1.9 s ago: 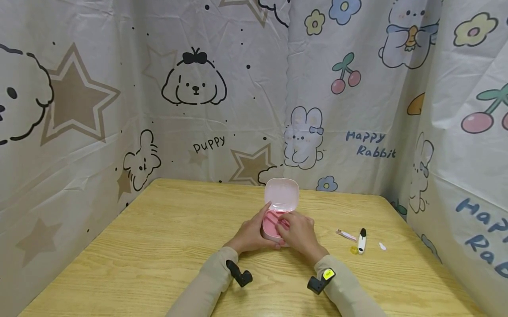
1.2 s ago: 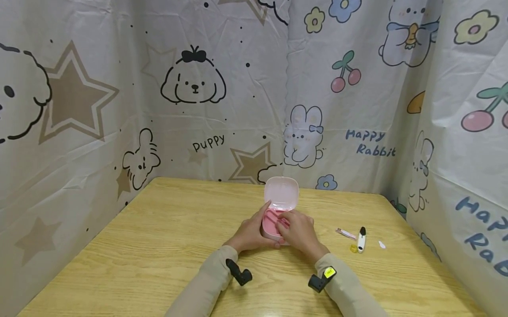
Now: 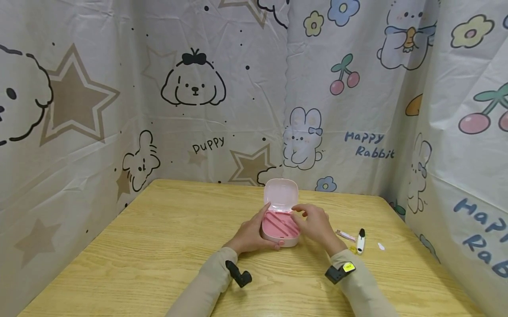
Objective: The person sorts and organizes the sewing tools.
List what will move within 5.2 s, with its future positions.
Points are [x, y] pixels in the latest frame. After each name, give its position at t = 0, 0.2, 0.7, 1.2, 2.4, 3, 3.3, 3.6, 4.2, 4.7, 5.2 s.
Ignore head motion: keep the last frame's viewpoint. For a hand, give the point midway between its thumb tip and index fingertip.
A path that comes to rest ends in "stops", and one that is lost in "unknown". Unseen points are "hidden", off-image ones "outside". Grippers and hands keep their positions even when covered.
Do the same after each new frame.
pink and white seam ripper: [346, 235] [346, 235] [346, 235] [346, 235] [342, 234] [342, 233] [341, 233] [341, 233] [341, 232] [340, 226] [339, 221]
right hand: [290, 211] [296, 208] [313, 206] [323, 212] [337, 231] [338, 231] [338, 230] [337, 230] [336, 229] [337, 226] [335, 219]

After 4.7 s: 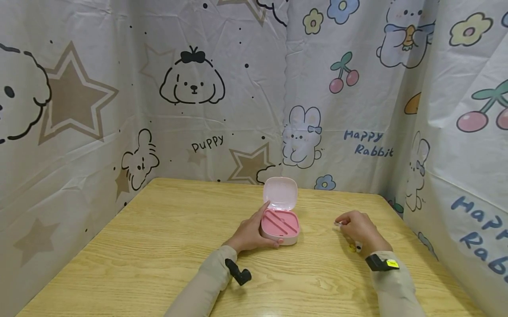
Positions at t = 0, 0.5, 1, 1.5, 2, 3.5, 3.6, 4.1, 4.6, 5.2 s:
pink and white seam ripper: [339, 225] [338, 220] [334, 215] [326, 213] [313, 211] [275, 218] [274, 218] stops
right hand: [336, 224] [333, 218] [329, 214] [321, 211] [309, 209] [272, 217] [270, 218] stops

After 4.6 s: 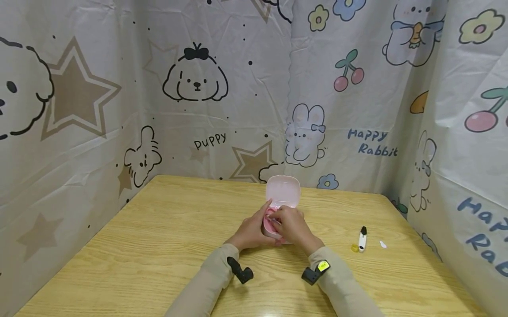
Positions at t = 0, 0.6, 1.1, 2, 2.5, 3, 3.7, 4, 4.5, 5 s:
right hand: [268, 219] [270, 220] [271, 220] [275, 217] [280, 215] [290, 215] [307, 215] [316, 216] [331, 224] [342, 234]

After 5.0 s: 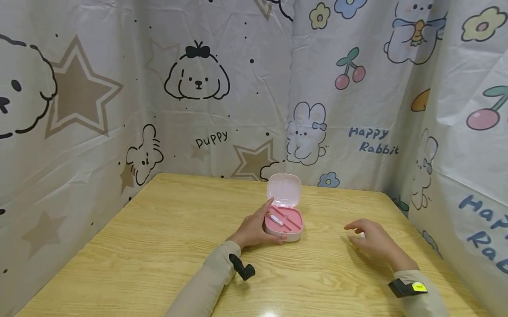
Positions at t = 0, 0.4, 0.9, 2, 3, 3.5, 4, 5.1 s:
gold thimble ring: [356, 245] [356, 245] [354, 242] [353, 240] [351, 234] [346, 231] [337, 230] [311, 224]
right hand: [343, 232] [349, 241] [348, 242] [347, 239] [343, 233] [337, 230] [329, 228] [304, 223]

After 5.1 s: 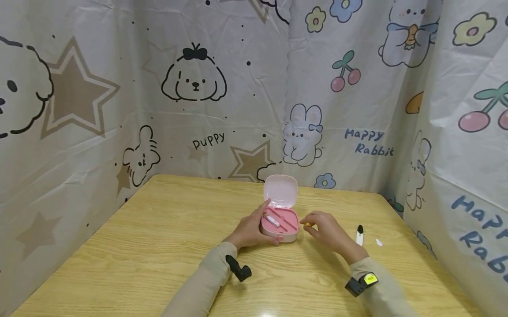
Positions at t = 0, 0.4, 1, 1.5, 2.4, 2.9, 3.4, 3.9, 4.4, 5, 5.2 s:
gold thimble ring: [307, 225] [294, 223] [284, 225] [282, 225] hidden hidden hidden hidden hidden hidden hidden
right hand: [300, 224] [288, 223] [278, 225] stops

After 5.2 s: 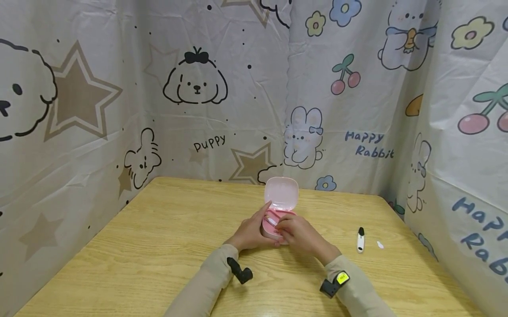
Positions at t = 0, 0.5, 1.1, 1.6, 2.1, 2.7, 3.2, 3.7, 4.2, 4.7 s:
white thread snips with black cap: [360, 240] [360, 240] [360, 240] [360, 240] hidden hidden [361, 229] [359, 229] [356, 228] [351, 225]
right hand: [277, 229] [278, 229] [284, 224] [298, 214] [325, 216] [348, 230] [353, 236] [354, 234] [353, 233] [350, 231]

